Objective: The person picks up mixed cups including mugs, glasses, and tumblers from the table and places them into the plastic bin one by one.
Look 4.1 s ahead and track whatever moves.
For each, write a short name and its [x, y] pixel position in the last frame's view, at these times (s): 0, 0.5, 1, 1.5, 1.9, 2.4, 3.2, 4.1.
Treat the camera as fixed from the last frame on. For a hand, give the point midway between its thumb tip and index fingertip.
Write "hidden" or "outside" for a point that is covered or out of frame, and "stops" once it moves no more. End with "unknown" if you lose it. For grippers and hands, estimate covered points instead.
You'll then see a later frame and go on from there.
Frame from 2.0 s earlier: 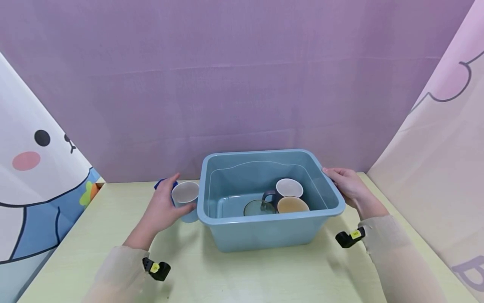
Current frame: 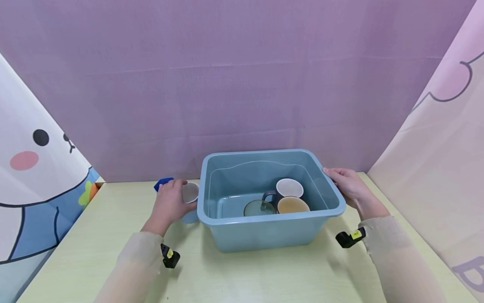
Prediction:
light blue mug with white interior: hidden [188, 207] [187, 211] [184, 213] [182, 214] stops

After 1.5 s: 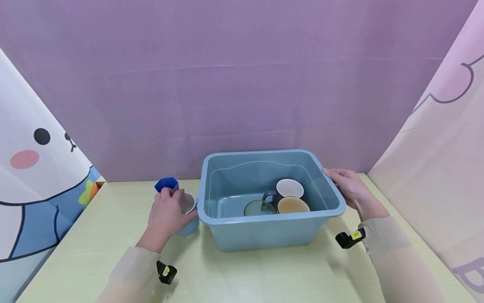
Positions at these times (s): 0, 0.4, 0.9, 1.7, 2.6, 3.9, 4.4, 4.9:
left hand: [188, 201] [185, 203] [188, 201] [189, 202] [191, 202] [174, 198] stops

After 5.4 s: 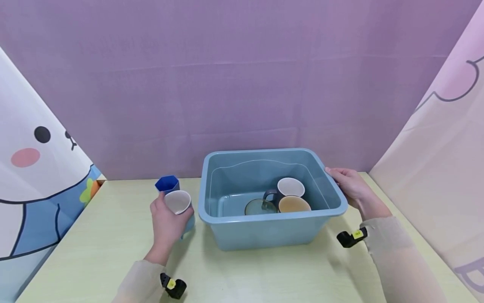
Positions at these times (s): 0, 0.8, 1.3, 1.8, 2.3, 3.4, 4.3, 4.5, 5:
light blue mug with white interior: [180, 211] [180, 211] [180, 211] [180, 213] [181, 211] [178, 202] [177, 195] [176, 194] [176, 190]
left hand: [174, 200] [174, 198] [175, 198] [176, 200] [177, 198] [176, 187] [176, 179] [175, 177] [176, 173]

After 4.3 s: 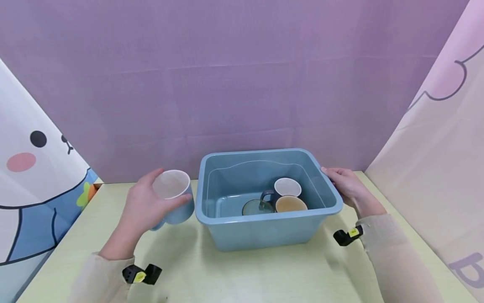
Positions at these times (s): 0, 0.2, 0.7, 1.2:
light blue mug with white interior: [175, 197] [174, 195] [174, 191] [174, 187]

